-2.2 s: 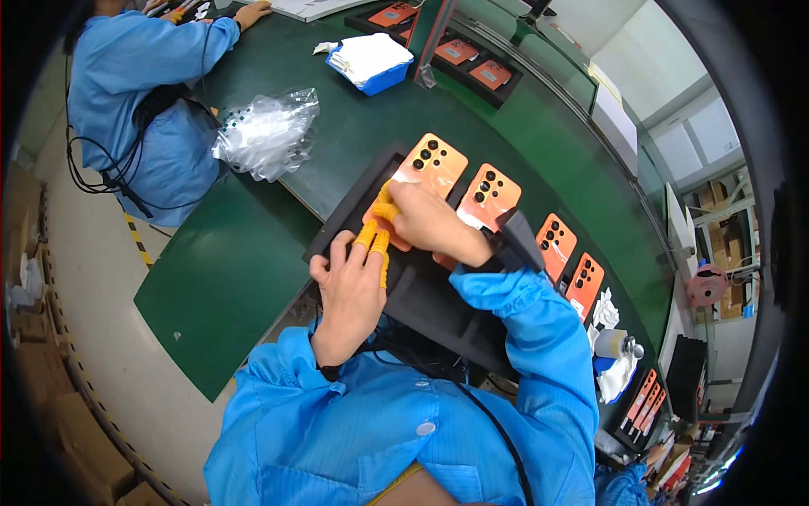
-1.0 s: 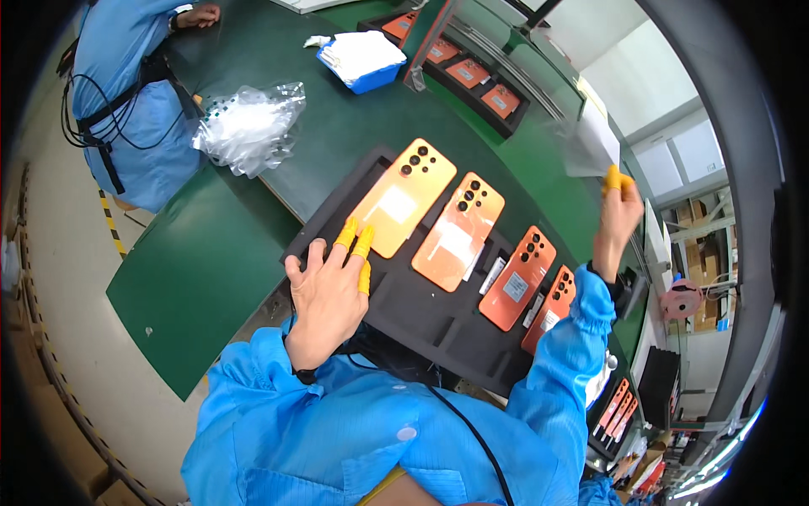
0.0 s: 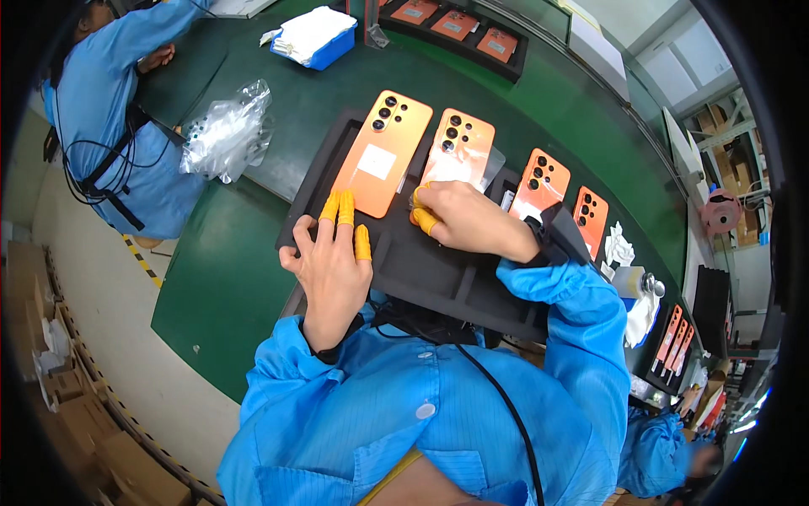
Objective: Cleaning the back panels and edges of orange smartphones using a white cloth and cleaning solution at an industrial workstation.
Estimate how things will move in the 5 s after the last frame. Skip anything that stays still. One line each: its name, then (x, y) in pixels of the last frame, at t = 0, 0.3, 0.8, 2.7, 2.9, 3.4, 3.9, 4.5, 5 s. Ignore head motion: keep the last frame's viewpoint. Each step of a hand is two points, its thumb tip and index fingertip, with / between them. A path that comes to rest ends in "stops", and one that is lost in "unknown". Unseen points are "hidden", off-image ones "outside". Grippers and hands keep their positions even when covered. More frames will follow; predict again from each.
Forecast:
clear protective films: (468, 167) (467, 163) (631, 119) (602, 185) (678, 215) (601, 235) (604, 228) (606, 239) (607, 243)
left hand: (355, 242)/(352, 213) (421, 264)/(421, 245) (415, 266)/(421, 236) (470, 279)/(477, 261) (469, 280)/(479, 259) (485, 282)/(492, 264) (515, 314)/(529, 293) (513, 311)/(526, 289) (540, 296)/(566, 267)
right hand: (425, 217)/(429, 210) (430, 208)/(429, 213) (627, 166)/(631, 159) (632, 193)/(628, 191) (653, 242)/(659, 236) (531, 290)/(544, 273) (564, 275)/(561, 271) (664, 217)/(661, 211) (600, 260)/(619, 230)

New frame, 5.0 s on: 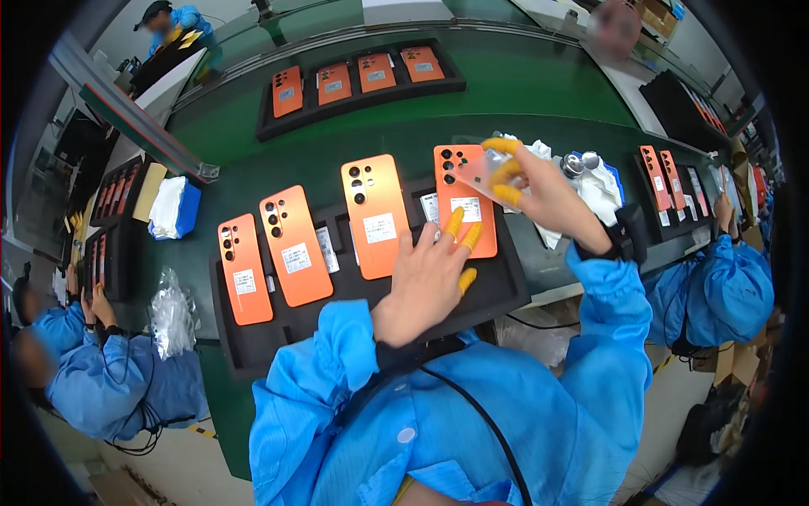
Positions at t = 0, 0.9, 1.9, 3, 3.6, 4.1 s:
clear protective films: (487, 175) (561, 345) hidden hidden hidden hidden
crumpled white cloth: (549, 233) (549, 233) (536, 188) (423, 173) (356, 242) (297, 308)
left hand: (467, 273)/(470, 229) (461, 256)/(464, 231) (395, 341)/(401, 319) (437, 329)/(426, 317) (431, 330)/(424, 324) (327, 309)/(309, 299)
right hand: (492, 197)/(490, 150) (539, 327)/(551, 321) (546, 205)/(549, 197) (450, 179)/(445, 167) (384, 216)/(382, 210) (323, 291)/(314, 281)

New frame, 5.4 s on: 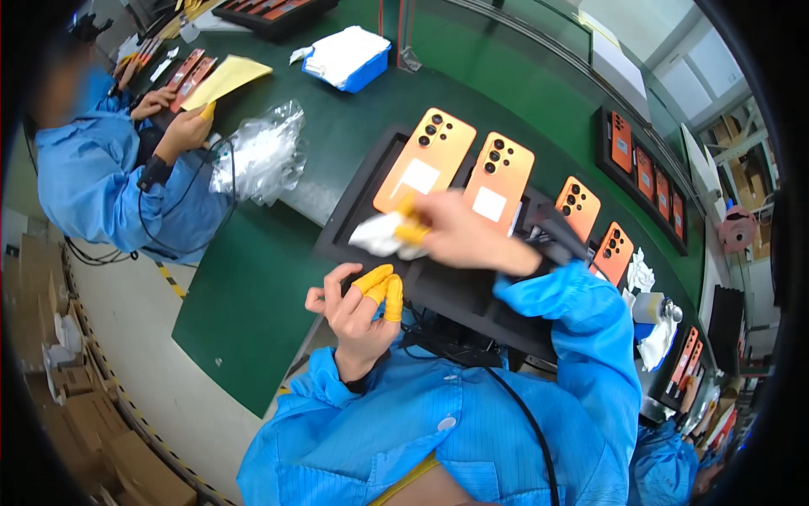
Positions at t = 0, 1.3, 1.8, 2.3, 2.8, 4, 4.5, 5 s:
crumpled white cloth: (379, 234) (472, 197) (469, 263) (567, 187) (520, 281) (615, 321) (614, 327) (614, 327)
white cleaning cloth: hidden hidden hidden hidden hidden (657, 339) (648, 332) (619, 325)
left hand: (396, 285)/(387, 280) (462, 290)/(452, 277) (468, 294)/(462, 284) (509, 311)/(508, 284) (505, 319)/(505, 311) (515, 347)/(536, 333) (514, 341)/(529, 337) (576, 339)/(586, 318)
right hand: (405, 230)/(407, 218) (491, 203)/(493, 193) (497, 276)/(492, 264) (577, 204)/(581, 196) (547, 299)/(549, 283) (616, 342)/(627, 334) (658, 334)/(666, 331) (627, 330)/(627, 313)

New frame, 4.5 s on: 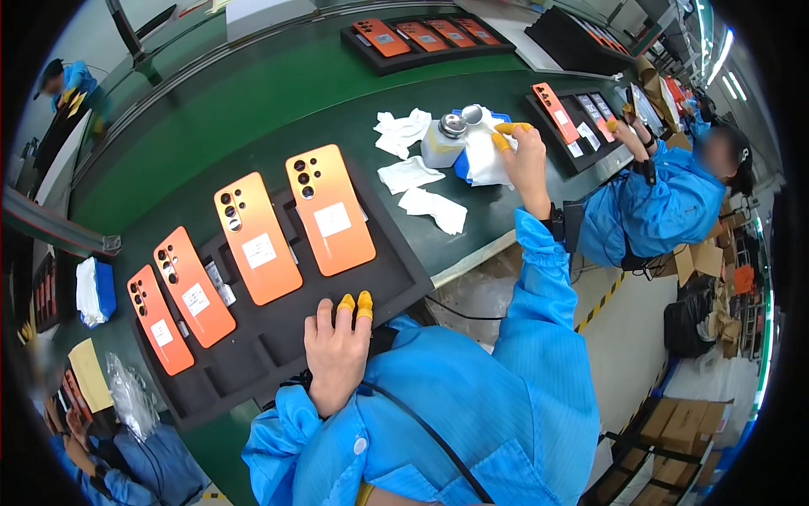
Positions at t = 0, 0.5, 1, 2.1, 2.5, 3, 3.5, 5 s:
white cleaning cloth: (488, 152) (391, 227) (326, 308) (286, 311) (283, 313) (220, 304) (232, 302) (237, 301)
left hand: (354, 329)/(356, 315) (364, 293)/(354, 264) (330, 307)/(335, 290) (276, 300)/(289, 283) (274, 302)/(286, 282) (247, 317)/(221, 291) (240, 317)/(230, 291) (241, 325)/(200, 299)
right hand: (503, 139)/(508, 128) (420, 209)/(401, 198) (347, 231)/(322, 226) (327, 304)/(301, 276) (330, 315)/(304, 294) (258, 299)/(243, 280) (255, 294)/(246, 274) (263, 283)/(239, 256)

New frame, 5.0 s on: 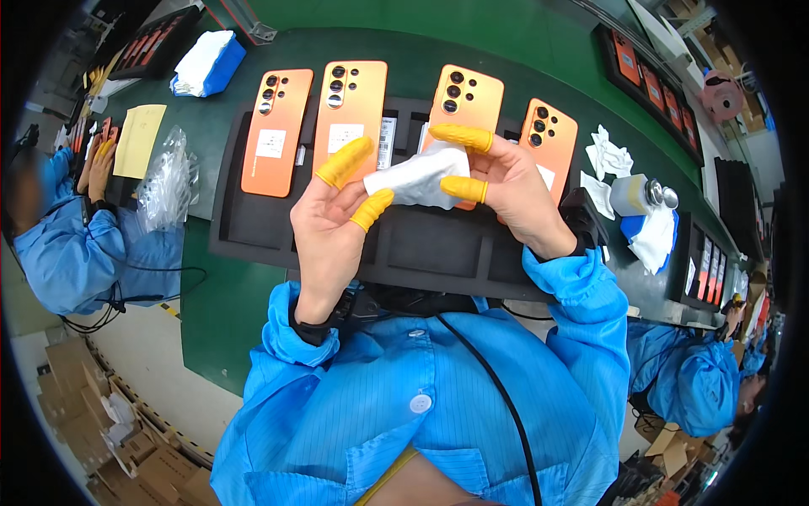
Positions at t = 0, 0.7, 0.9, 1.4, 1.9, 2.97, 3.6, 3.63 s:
white cleaning cloth: (420, 177) (412, 179) (415, 182) (401, 226) (491, 202) (660, 196) (544, 149) (544, 149)
left hand: (388, 200)/(361, 143) (385, 207)/(373, 163) (378, 214)/(376, 183) (368, 220)/(359, 188) (425, 258)/(421, 222) (429, 309)/(434, 267) (474, 297)/(476, 261) (473, 296)/(475, 262)
right hand: (447, 180)/(436, 137) (437, 193)/(430, 153) (437, 200)/(428, 163) (435, 217)/(428, 206) (503, 180)/(479, 171) (649, 217)/(652, 203) (546, 173)/(544, 152) (548, 175)/(546, 154)

